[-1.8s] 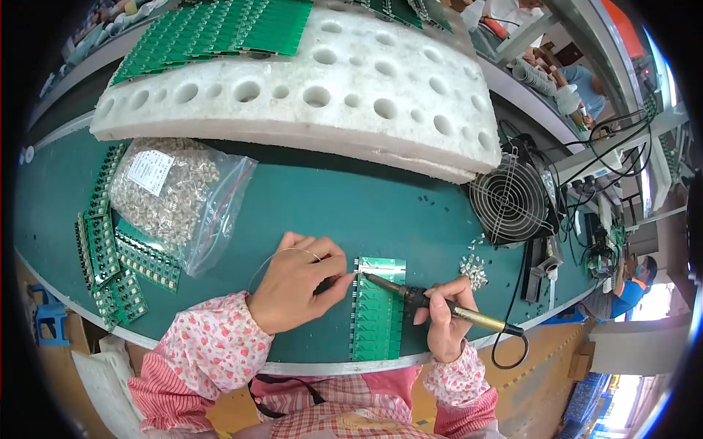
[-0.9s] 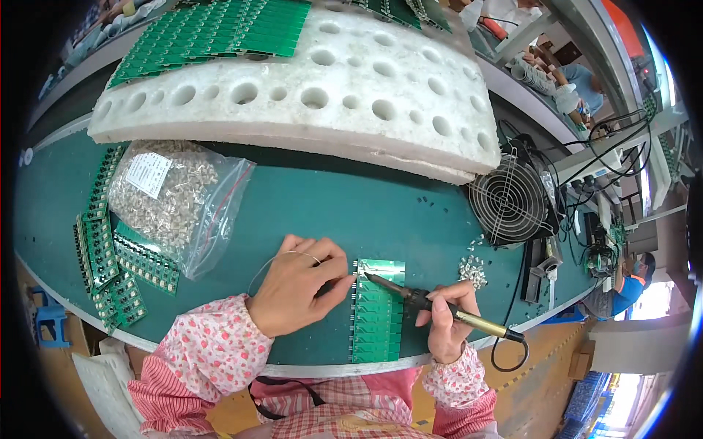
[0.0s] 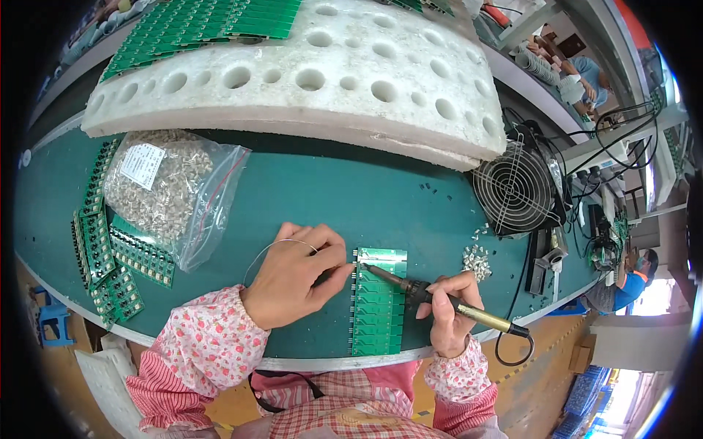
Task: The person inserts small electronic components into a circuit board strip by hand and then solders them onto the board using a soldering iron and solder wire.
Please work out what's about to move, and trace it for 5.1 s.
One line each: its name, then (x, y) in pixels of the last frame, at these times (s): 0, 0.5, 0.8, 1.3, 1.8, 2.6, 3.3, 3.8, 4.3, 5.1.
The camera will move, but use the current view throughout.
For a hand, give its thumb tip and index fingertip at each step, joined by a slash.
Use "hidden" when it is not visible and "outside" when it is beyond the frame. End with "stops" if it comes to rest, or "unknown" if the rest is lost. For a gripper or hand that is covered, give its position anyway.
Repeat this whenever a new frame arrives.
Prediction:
soldering iron: (438, 299) (438, 297) (438, 298) (432, 302) (447, 314) (441, 302) (439, 303) (439, 302) (439, 301) (444, 311)
solder wire: (289, 240) (291, 239) (292, 240) (309, 295) (254, 311) (273, 246) stops
left hand: (343, 271)/(338, 267) (347, 268)/(340, 265) (348, 269)/(343, 265) (357, 305)/(352, 301) (294, 307)/(281, 314) (326, 281)/(313, 285) (332, 280)/(317, 282) (329, 278)/(316, 283) (331, 276)/(319, 281) (332, 286)/(317, 289)
right hand: (434, 291)/(438, 288) (431, 289)/(434, 287) (429, 290)/(433, 287) (406, 310)/(413, 296) (423, 322)/(424, 312) (439, 293)/(444, 292) (433, 295)/(439, 294) (435, 293)/(440, 290) (432, 294)/(437, 292) (444, 300)/(443, 301)

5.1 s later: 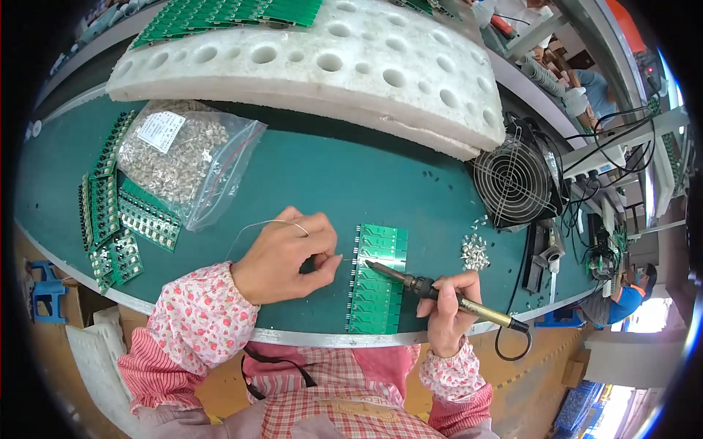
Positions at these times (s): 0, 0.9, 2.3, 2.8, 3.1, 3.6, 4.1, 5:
soldering iron: (442, 294) (435, 300) (434, 298) (439, 301) (436, 304) (421, 324) (420, 326) (445, 310)
solder wire: (281, 221) (286, 228) (287, 230) (285, 227) (288, 232) (292, 235) (294, 245) (282, 263)
left hand: (333, 262)/(319, 262) (335, 266)/(325, 266) (341, 267)/(329, 264) (339, 269)/(326, 266) (340, 272)/(330, 268) (342, 272)/(337, 265) (344, 275)/(341, 267) (333, 283)/(325, 287)
right hand: (442, 283)/(441, 285) (431, 290)/(436, 292) (433, 289)/(433, 288) (442, 292)/(440, 292) (433, 294)/(435, 295) (407, 316)/(420, 314) (409, 317)/(421, 313) (438, 301)/(445, 300)

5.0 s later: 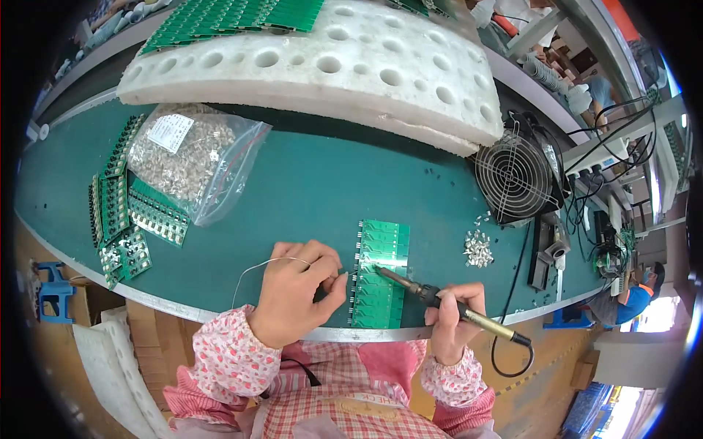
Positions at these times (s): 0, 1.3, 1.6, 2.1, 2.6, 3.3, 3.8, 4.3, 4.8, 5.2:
soldering iron: (448, 304) (443, 300) (438, 298) (436, 299) (450, 306) (436, 311) (436, 314) (438, 311) (434, 313) (446, 312)
solder wire: (286, 258) (293, 262) (295, 262) (297, 262) (285, 261) (296, 267) (297, 267) (297, 267) (300, 267) (288, 265)
left hand: (336, 278)/(328, 280) (346, 276)/(337, 278) (346, 277)/(337, 279) (348, 275)/(344, 271) (339, 279)/(333, 277) (344, 286)/(341, 281) (344, 283)/(340, 280) (346, 283)/(341, 280) (348, 283)/(344, 278) (342, 278)/(335, 277)
right hand: (441, 295)/(448, 294) (435, 290)/(439, 290) (431, 289)/(437, 288) (428, 290)/(434, 290) (445, 295)/(447, 295) (427, 303)/(434, 302) (425, 305)/(433, 304) (429, 303)/(437, 302) (422, 304)/(430, 304) (437, 305)/(441, 305)

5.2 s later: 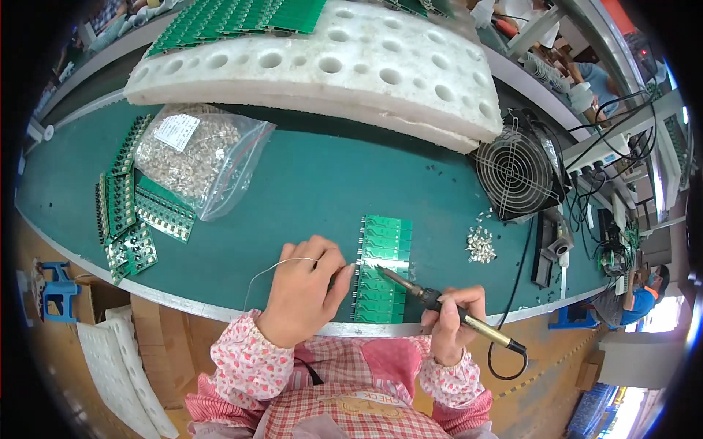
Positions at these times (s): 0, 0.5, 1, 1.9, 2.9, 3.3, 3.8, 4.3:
soldering iron: (448, 307) (413, 322) (424, 322) (438, 312) (436, 312) (434, 312) (444, 316) (439, 320)
solder wire: (293, 259) (300, 319) (285, 322) (269, 274) (270, 275) stops
left hand: (346, 272)/(339, 271) (353, 329)/(347, 326) (341, 331)/(325, 333) (335, 301)/(320, 308) (335, 299)/(323, 304) (337, 298)/(325, 303) (332, 300)/(319, 306) (336, 308)/(322, 313)
right hand: (439, 300)/(444, 301) (392, 334)/(388, 322) (399, 331)/(403, 319) (433, 303)/(435, 302) (432, 307)/(434, 305) (428, 306)/(431, 304) (440, 308)/(438, 307) (439, 311)/(436, 314)

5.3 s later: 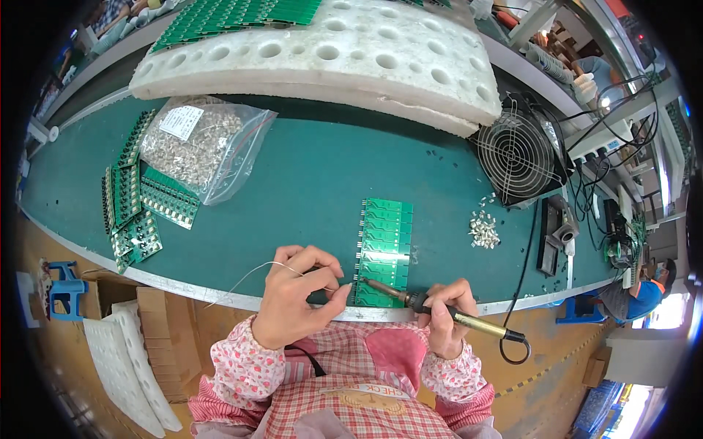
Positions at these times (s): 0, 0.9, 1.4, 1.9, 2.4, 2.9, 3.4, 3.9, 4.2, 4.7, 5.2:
right hand: (432, 300)/(435, 302) (430, 300)/(434, 301) (436, 302)/(438, 303) (427, 309)/(432, 309) (427, 305)/(434, 306) (450, 306)/(446, 306) (434, 308)/(436, 309) (430, 309)/(434, 312) (431, 308)/(434, 311) (430, 308)/(432, 310) (418, 307)/(420, 308)

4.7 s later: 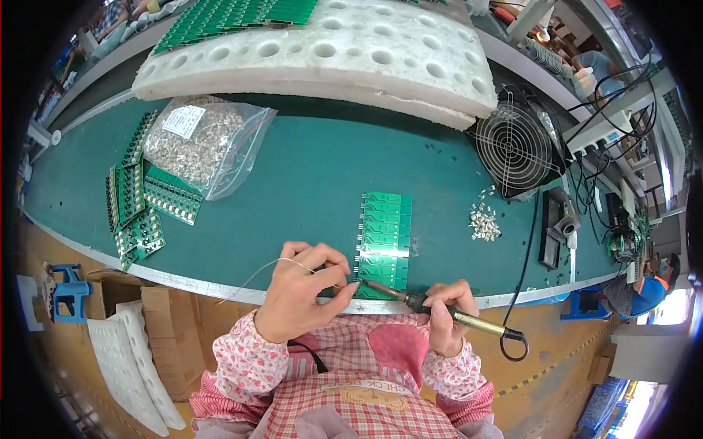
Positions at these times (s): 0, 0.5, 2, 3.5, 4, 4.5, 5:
soldering iron: (438, 308) (434, 311) (444, 313) (445, 313) (441, 315) (456, 309) (445, 311)
left hand: (346, 287)/(335, 290) (346, 287)/(335, 291) (340, 301)/(329, 305) (341, 300)/(333, 301) (344, 297)/(337, 298) (338, 290)/(330, 292) (344, 298)/(335, 298)
right hand: (432, 300)/(434, 302) (420, 299)/(422, 300) (441, 302)/(440, 306) (444, 304)/(442, 307) (435, 304)/(436, 307) (459, 299)/(453, 299) (444, 303)/(439, 303)

